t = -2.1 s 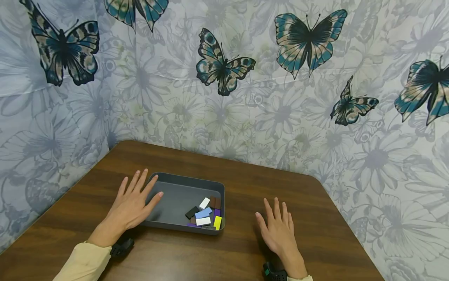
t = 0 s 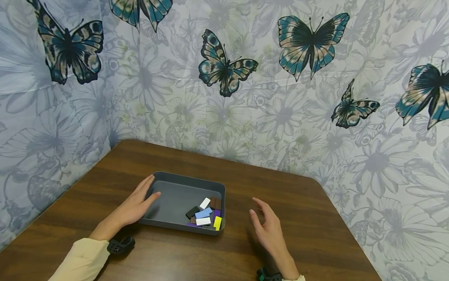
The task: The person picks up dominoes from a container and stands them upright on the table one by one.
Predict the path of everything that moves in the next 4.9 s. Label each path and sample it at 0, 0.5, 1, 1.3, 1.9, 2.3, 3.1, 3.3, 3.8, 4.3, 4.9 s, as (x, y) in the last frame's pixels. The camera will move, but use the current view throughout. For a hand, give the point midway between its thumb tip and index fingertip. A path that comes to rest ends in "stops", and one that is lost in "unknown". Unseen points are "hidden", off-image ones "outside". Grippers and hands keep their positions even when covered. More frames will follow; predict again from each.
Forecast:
right hand: (251, 207) (246, 205) (238, 203) (228, 203) (213, 205) (205, 212) (200, 216) stops

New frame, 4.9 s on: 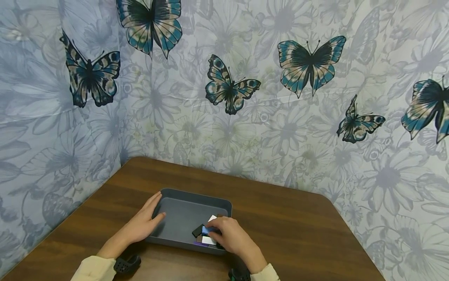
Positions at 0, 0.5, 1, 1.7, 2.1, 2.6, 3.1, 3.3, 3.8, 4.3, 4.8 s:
light blue domino: (207, 230) (210, 227) (213, 222) (224, 218) (231, 215) (238, 214) (241, 215) stops
right hand: (205, 233) (208, 230) (212, 226) (223, 221) (230, 218) (237, 218) stops

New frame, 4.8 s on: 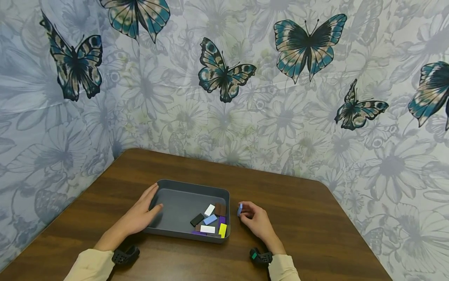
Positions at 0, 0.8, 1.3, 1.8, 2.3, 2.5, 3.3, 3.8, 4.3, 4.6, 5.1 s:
right hand: (238, 211) (240, 206) (240, 203) (227, 208) (214, 215) (209, 216) (197, 217) (196, 221) (195, 222) (196, 223) (198, 216)

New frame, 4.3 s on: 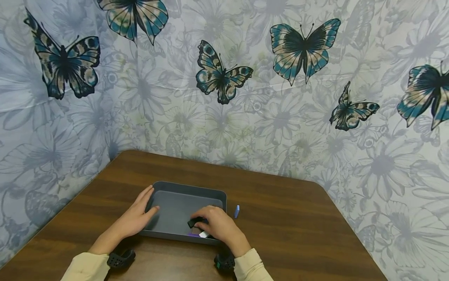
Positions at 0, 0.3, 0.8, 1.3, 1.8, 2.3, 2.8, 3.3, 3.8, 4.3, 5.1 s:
black domino: (194, 222) (195, 222) (199, 216) (200, 215) (200, 213) (203, 209) (208, 207) (217, 203) (226, 199) (236, 197) (246, 200)
right hand: (191, 224) (191, 225) (194, 217) (195, 218) (196, 215) (199, 213) (205, 210) (216, 208) (224, 203) (234, 200) (246, 201)

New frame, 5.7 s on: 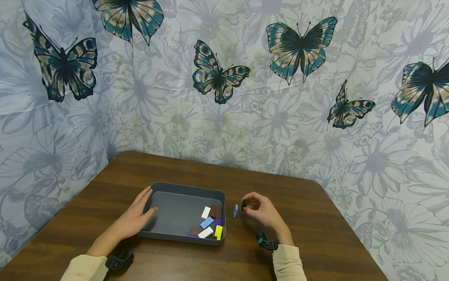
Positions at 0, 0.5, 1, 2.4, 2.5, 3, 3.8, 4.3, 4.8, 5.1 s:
right hand: (244, 207) (243, 213) (242, 216) (241, 214) (241, 213) (243, 207) (244, 196) (238, 200) (231, 204) (227, 207)

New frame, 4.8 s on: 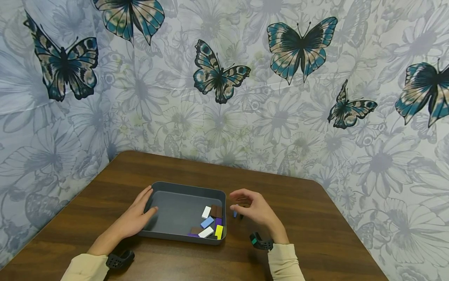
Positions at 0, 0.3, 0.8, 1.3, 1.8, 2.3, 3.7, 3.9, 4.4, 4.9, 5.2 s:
right hand: (231, 204) (226, 206) (221, 210) (214, 217) (208, 224) (203, 229) (203, 236) stops

